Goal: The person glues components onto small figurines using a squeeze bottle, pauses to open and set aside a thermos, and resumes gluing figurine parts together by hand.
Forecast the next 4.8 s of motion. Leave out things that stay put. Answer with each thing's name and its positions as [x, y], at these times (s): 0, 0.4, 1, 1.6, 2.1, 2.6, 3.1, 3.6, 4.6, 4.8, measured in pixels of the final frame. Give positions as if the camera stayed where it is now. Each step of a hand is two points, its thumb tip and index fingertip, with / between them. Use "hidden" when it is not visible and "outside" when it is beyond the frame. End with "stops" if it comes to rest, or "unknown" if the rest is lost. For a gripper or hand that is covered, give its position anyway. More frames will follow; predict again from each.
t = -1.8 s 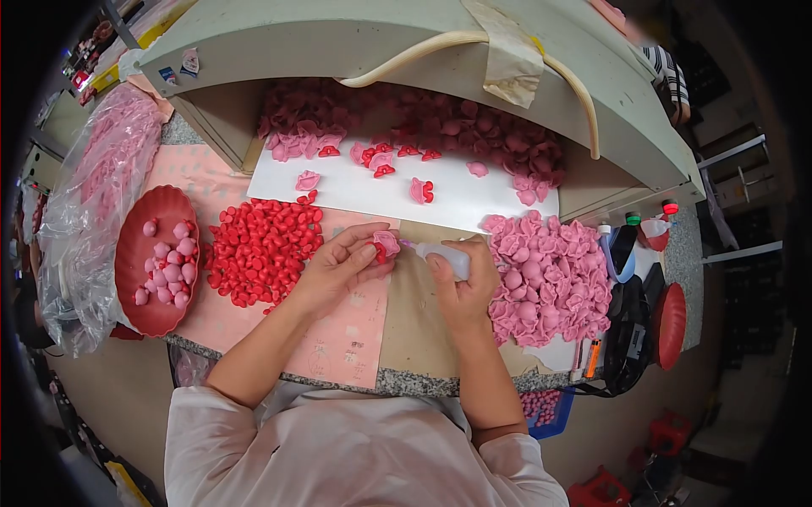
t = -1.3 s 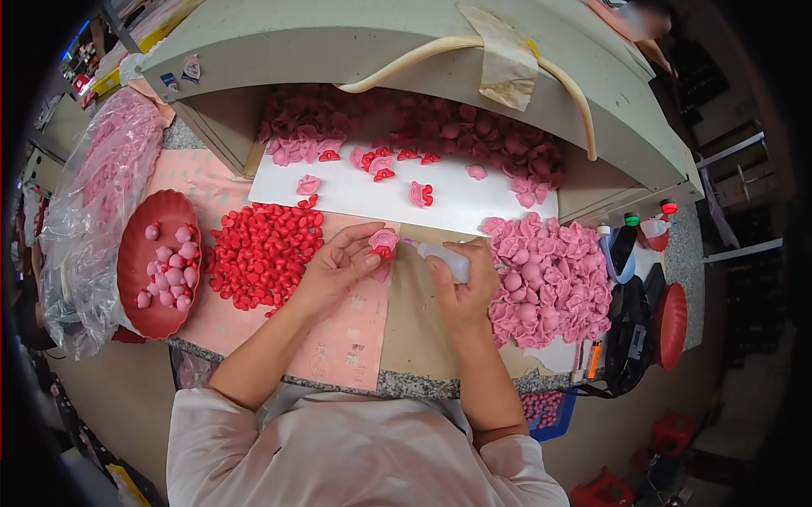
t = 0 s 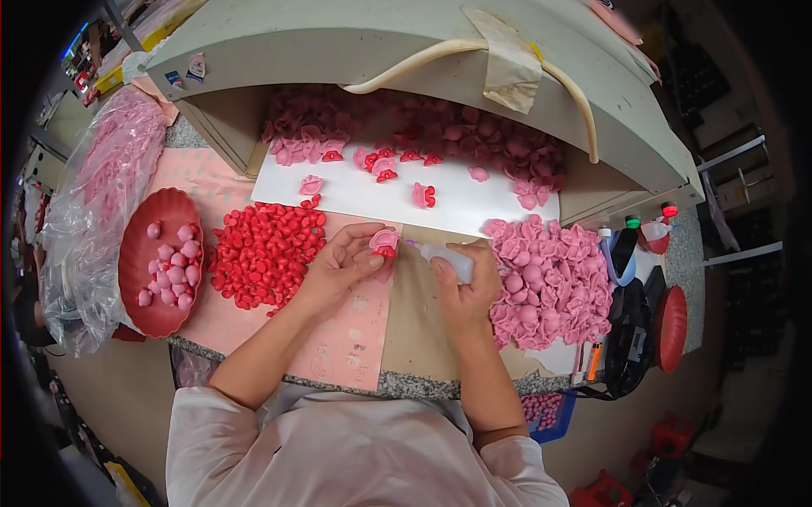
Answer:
translucent glue squeeze bottle: [448, 261] [439, 264] [449, 240] [450, 262] [437, 267] [435, 268] [536, 249] [525, 356] [475, 337] [462, 317]
pink figurine body with red feet: [384, 243] [381, 241] [357, 217] [375, 233] [374, 232] [373, 232] [359, 224] [377, 249] [402, 284] [402, 282]
pink figurine half shell: hidden hidden hidden hidden hidden hidden hidden [498, 343] [452, 316] [432, 291]
left hand: [377, 259]/[381, 229] [375, 258]/[376, 224] [341, 227]/[352, 199] [365, 248]/[368, 218] [367, 249]/[366, 218] [367, 248]/[366, 220] [345, 228]/[358, 206] [359, 243]/[381, 228] [382, 270]/[409, 265] [383, 274]/[410, 267]
right hand: [435, 259]/[452, 248] [422, 263]/[442, 251] [449, 240]/[451, 243] [434, 263]/[450, 257] [418, 267]/[439, 259] [416, 268]/[435, 261] [518, 248]/[531, 245] [509, 349]/[519, 334] [454, 330]/[458, 308] [424, 309]/[434, 282]

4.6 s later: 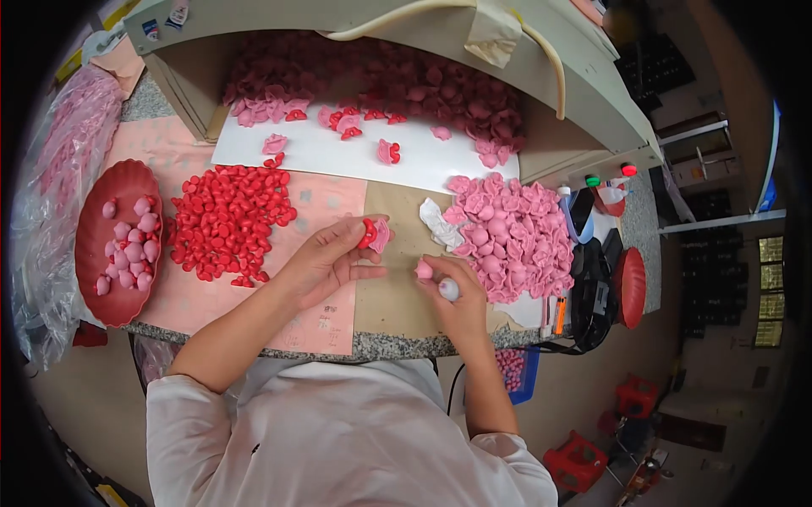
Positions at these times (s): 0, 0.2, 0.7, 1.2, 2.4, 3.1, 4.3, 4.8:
translucent glue squeeze bottle: [448, 289] [438, 264] [411, 259] [409, 239] [410, 245] [403, 254] stops
pink figurine body with red feet: [374, 236] [374, 233] [371, 235] [366, 234] [369, 242] [365, 264] stops
pink figurine half shell: [424, 269] [406, 240] [382, 236] [376, 232] [378, 239] [373, 259] stops
left hand: [354, 220]/[380, 217] [356, 225]/[380, 219] [359, 226]/[377, 220] [355, 226]/[363, 228] [356, 235]/[367, 220] [356, 269]/[358, 243] stops
right hand: [426, 284]/[429, 260] [399, 259]/[409, 229] [381, 253]/[386, 224] [371, 243]/[368, 221] [378, 251]/[368, 230] [374, 266]/[359, 248] [367, 272]/[355, 252] [367, 272]/[355, 250]

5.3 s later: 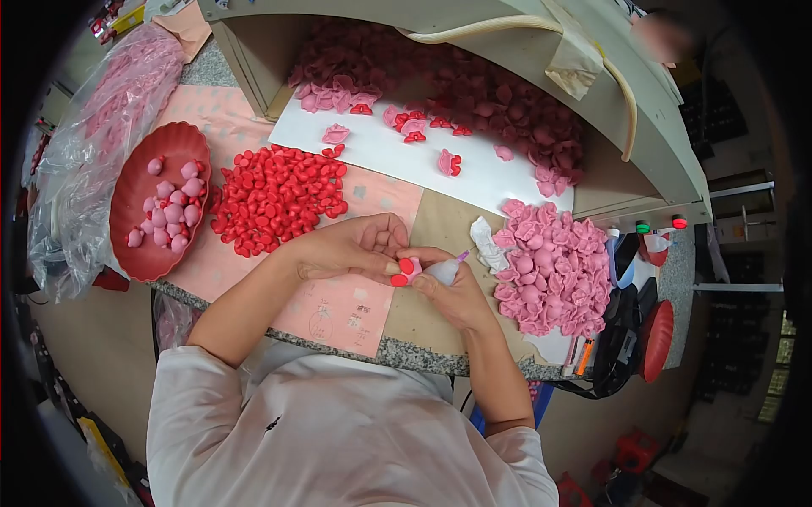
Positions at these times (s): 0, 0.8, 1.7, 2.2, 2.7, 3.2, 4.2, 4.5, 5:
translucent glue squeeze bottle: [444, 270] [459, 268] [452, 264] [450, 270] [450, 270] [449, 269] [462, 261] [467, 258] [460, 262]
pink figurine body with red feet: [403, 271] [417, 243] [411, 241] [411, 244] [410, 247] [412, 248] [414, 232] [420, 237] [414, 244]
pink figurine half shell: [412, 266] [428, 246] hidden hidden hidden hidden [423, 234] [427, 237] [420, 244]
left hand: [395, 273]/[401, 248] [410, 264]/[421, 230] [407, 257]/[422, 232] [413, 265]/[420, 237] [411, 267]/[420, 238] [410, 264]/[422, 239] [413, 248]/[412, 220] [415, 257]/[423, 221] [415, 260]/[425, 229]
right hand: [409, 280]/[402, 256] [422, 258]/[433, 236] [420, 255]/[421, 249] [420, 260]/[422, 252] [423, 259]/[426, 251] [426, 262]/[427, 255] [425, 251]/[429, 228] [435, 250]/[438, 235] [424, 255]/[430, 241]

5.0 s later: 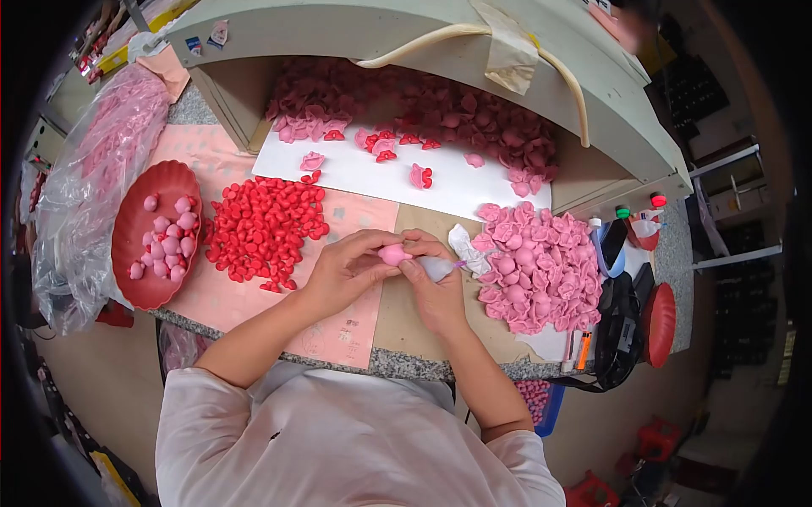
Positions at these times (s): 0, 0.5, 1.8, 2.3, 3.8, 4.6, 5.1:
translucent glue squeeze bottle: [435, 267] [433, 268] [430, 269] [428, 268] [442, 260] [473, 243] [425, 264]
pink figurine body with red feet: [390, 255] [392, 258] [395, 258] [396, 252] hidden [150, 229] [150, 229]
pink figurine half shell: [395, 255] [397, 257] [398, 257] [398, 250] hidden [150, 228] [150, 228]
pink figurine body with red feet: [421, 176] [421, 176] [421, 176] [421, 176] [421, 176] [432, 209] [393, 230]
left hand: [391, 270]/[398, 240] [388, 271]/[396, 242] [382, 259]/[383, 255] [384, 257]/[382, 247] [150, 225]/[141, 209] [431, 221]/[445, 186] [381, 218]/[397, 203]
right hand: [400, 265]/[404, 251] [403, 262]/[406, 256] [398, 263]/[392, 242] [397, 263]/[393, 241] [419, 254]/[433, 235] [453, 241]/[462, 225] [400, 267]/[407, 246]

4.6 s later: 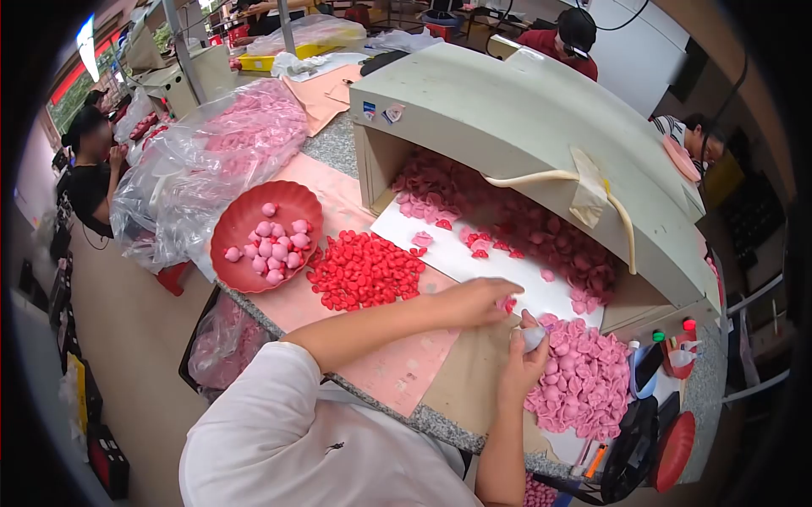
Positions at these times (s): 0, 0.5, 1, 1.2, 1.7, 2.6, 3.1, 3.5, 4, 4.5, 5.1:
translucent glue squeeze bottle: [530, 337] [491, 342] [520, 318] [536, 330] [514, 333] [511, 333] [508, 334] [510, 333] [509, 333] [504, 337] [502, 338]
pink figurine body with red feet: [506, 304] [471, 312] [458, 308] [460, 312] [463, 315] [464, 318] [463, 320] [463, 319] [463, 316] stops
left hand: [503, 312]/[521, 288] [470, 298]/[482, 292] [451, 301]/[470, 299] [453, 301]/[471, 304] [453, 300]/[471, 314] [454, 303]/[471, 317] [454, 304]/[470, 317] [454, 302]/[470, 318] [455, 303]/[470, 316] [454, 303]/[470, 310] [453, 301]/[470, 298]
right hand: [516, 332]/[526, 322] [471, 340]/[481, 325] [530, 320]/[523, 314] [553, 327]/[540, 325] [508, 329]/[518, 330] [500, 327]/[512, 329] [498, 328]/[509, 328] [502, 327]/[513, 329] [501, 328]/[513, 328] [492, 331]/[505, 330] [488, 331]/[502, 331]

